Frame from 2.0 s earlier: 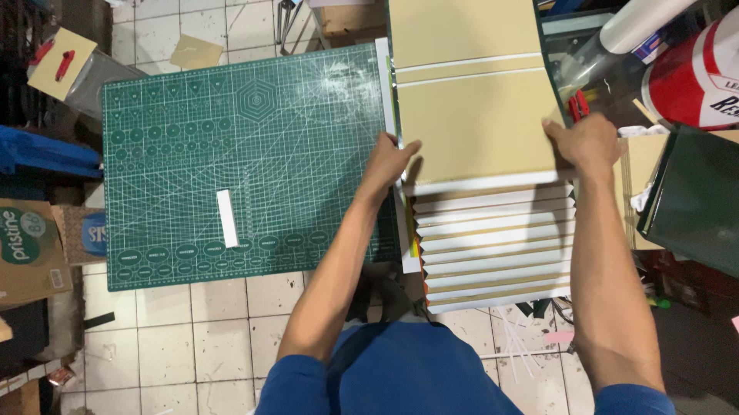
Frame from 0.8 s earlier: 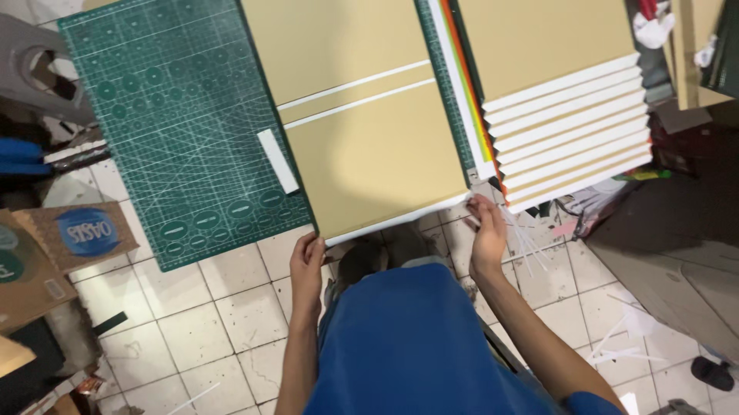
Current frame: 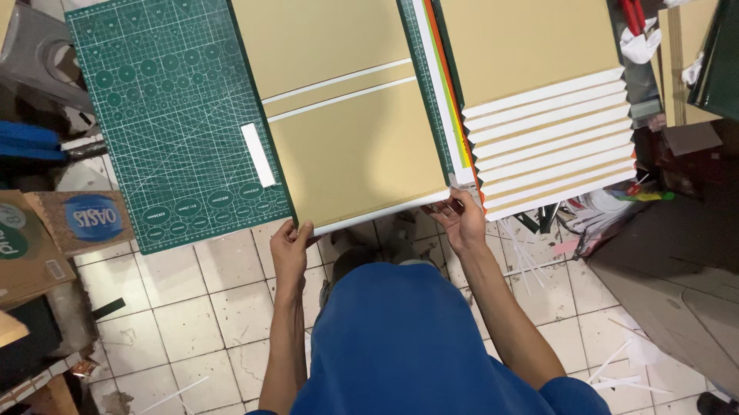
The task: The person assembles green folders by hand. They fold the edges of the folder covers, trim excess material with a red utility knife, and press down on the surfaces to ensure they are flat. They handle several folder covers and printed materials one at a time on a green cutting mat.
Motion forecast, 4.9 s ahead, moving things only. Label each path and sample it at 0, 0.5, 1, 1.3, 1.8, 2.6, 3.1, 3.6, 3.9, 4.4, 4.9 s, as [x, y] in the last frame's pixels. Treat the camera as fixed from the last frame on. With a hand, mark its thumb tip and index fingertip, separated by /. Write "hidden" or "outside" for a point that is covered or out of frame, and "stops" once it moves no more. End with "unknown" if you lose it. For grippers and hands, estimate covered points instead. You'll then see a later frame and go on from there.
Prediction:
green folder cover with tan lining: [341, 90] [338, 88] [341, 78] [342, 76] [345, 74] [341, 87] [358, 60] [368, 67] [361, 74] [341, 90] [337, 95]
red utility knife: [633, 15] [633, 15] [633, 15] [633, 15] [633, 15] [633, 15] [659, 71] [685, 129] [565, 269] [382, 218] [355, 224]
left hand: [310, 221]/[312, 215] [308, 221]/[312, 215] [299, 233]/[309, 230] [302, 229]/[308, 228] [305, 226]/[313, 225] [311, 232]/[312, 228] [315, 217]/[323, 211] [386, 179]/[397, 156] [404, 180]/[431, 166] [379, 183]/[408, 167] [380, 186]/[409, 170]
right hand: [456, 191]/[447, 191] [456, 188]/[450, 186] [458, 180]/[453, 179] [458, 180]/[453, 178] [460, 180]/[458, 179] [624, 40]/[625, 37] unknown

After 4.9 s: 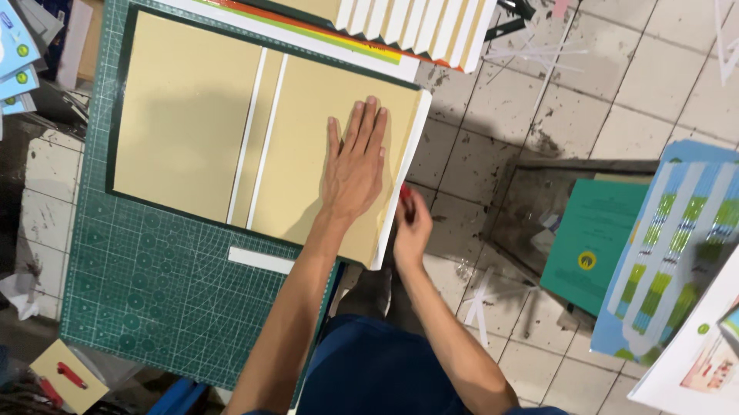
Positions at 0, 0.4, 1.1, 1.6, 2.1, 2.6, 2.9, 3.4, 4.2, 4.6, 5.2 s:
green folder cover with tan lining: [259, 141] [262, 138] [260, 142] [220, 131] [230, 127] [232, 129] [229, 124] stops
red utility knife: [406, 198] [436, 95] [436, 279] [430, 178] [365, 128] [388, 60] [379, 100] [376, 94] [376, 103] [357, 147] [342, 210]
left hand: [380, 150]/[380, 108] [383, 144]/[383, 102] [430, 172]/[382, 119] [355, 140]/[321, 109] [352, 135]/[327, 105] [348, 132]/[325, 102] [358, 161]/[300, 140] [344, 172]/[298, 153] [341, 207]/[283, 186] [329, 216]/[277, 198] [324, 219]/[273, 201]
right hand: [398, 205]/[407, 189] [431, 102]/[438, 88] [433, 282]/[434, 271] [431, 184]/[434, 164] [385, 137]/[374, 118] [396, 72]/[401, 56] [392, 112]/[395, 94] [387, 131]/[389, 105] [392, 124]/[395, 109] [372, 170]/[376, 162] [358, 209]/[359, 189]

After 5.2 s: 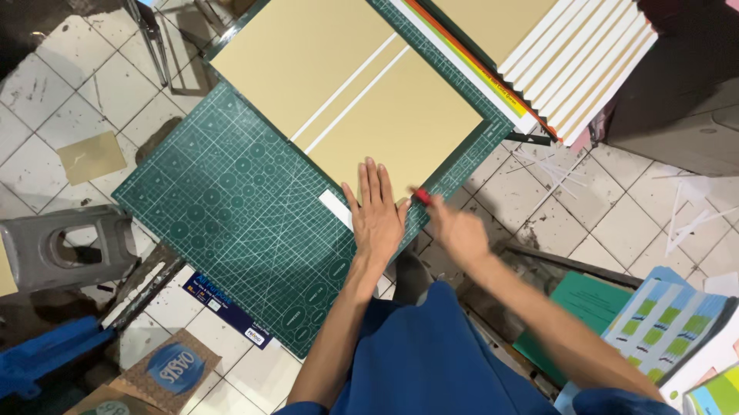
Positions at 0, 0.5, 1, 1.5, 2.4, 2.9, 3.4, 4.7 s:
green folder cover with tan lining: [350, 95] [350, 95] [350, 95] [350, 95] [350, 95] [350, 95] [350, 95] [360, 108]
red utility knife: [424, 198] [421, 196] [394, 224] [420, 196] [442, 181] [523, 99] [473, 130] [530, 106]
left hand: [410, 198]/[378, 164] [391, 214]/[355, 181] [386, 219]/[351, 183] [381, 226]/[353, 187] [395, 227]/[359, 185] [398, 225]/[361, 185] [391, 220]/[357, 181] [361, 178]/[336, 190]
right hand: [433, 204]/[441, 189] [425, 217]/[433, 208] [413, 228]/[421, 215] [427, 215]/[436, 199] [440, 187]/[450, 180] [507, 114]/[518, 114] [473, 140]/[483, 136] [494, 126]/[503, 125]

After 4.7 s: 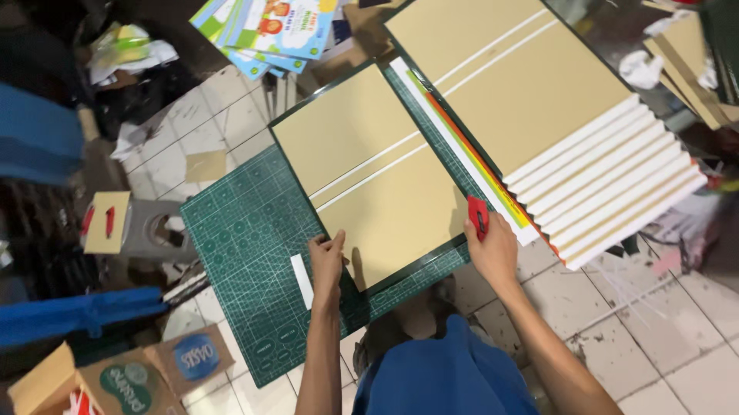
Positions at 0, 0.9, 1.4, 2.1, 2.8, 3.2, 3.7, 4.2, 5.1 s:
green folder cover with tan lining: [369, 173] [360, 193] [325, 203] [354, 197] [625, 162] outside [587, 129] [356, 264] outside
red utility knife: [478, 217] [472, 192] [466, 189] stops
left hand: [342, 232]/[325, 235] [319, 240]/[314, 228] [272, 249]/[255, 217] [354, 265]/[350, 241] [500, 249]/[501, 218] [420, 243]/[417, 231] [419, 229]/[418, 210] [322, 320]/[344, 291] outside
right hand: [471, 223]/[484, 225] [470, 200]/[483, 194] [415, 330]/[388, 278] [456, 215]/[470, 182] [668, 200]/[662, 192] outside [647, 159]/[652, 154] [394, 245]/[386, 204] [130, 239]/[113, 249]

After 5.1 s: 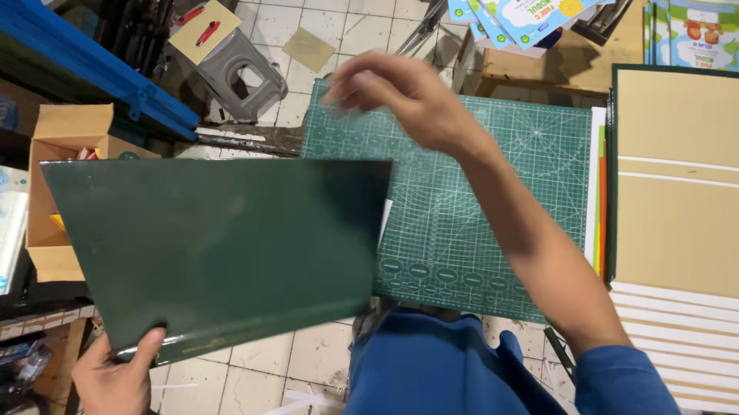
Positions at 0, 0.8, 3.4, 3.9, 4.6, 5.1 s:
green folder cover with tan lining: [225, 248] [326, 184] [328, 187] [319, 209] stops
green folder cover with gold emblem: hidden hidden hidden hidden [614, 75] [336, 168]
flat white strip: [385, 221] [514, 196] [566, 231] stops
left hand: [162, 333]/[150, 322] [272, 161]/[239, 142] [396, 268]/[360, 235] [420, 271]/[402, 246] [467, 322]/[464, 250] [295, 307]/[297, 286]
right hand: [362, 89]/[340, 85] [511, 200]/[517, 193] unknown

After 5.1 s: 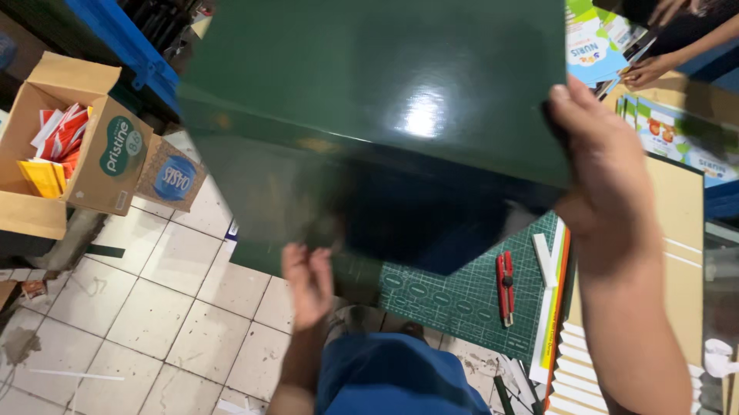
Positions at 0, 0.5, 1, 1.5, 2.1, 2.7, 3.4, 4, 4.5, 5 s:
green folder cover with gold emblem: [381, 138] [351, 194] [348, 177] [352, 168] stops
green folder cover with tan lining: [676, 248] [676, 248] [676, 248] [676, 248] [676, 248] [686, 235] [517, 198] [478, 236] [502, 241] [529, 238]
red utility knife: [506, 287] [506, 287] [506, 287] [506, 287] [528, 292] [373, 160] [356, 156] stops
flat white strip: [545, 259] [545, 259] [545, 259] [565, 230] [563, 253] [563, 253] [563, 253] [543, 263] [664, 274] [700, 283]
left hand: [299, 268]/[303, 249] [241, 269]/[221, 264] [250, 223]/[236, 212] [308, 219]/[294, 207] [547, 299]/[575, 282] [401, 181]/[386, 176] [382, 233]/[397, 241] [383, 293]/[383, 279] [416, 312]/[412, 299] [433, 308]/[430, 306]
right hand: [557, 99]/[534, 73] [408, 196]/[443, 172] [381, 204]/[417, 177] [568, 240]/[573, 239] [691, 314]/[716, 323] [716, 315]/[734, 323] [547, 273]/[555, 268] [546, 277]/[559, 270] [656, 286]/[689, 282] [565, 385]/[553, 370]

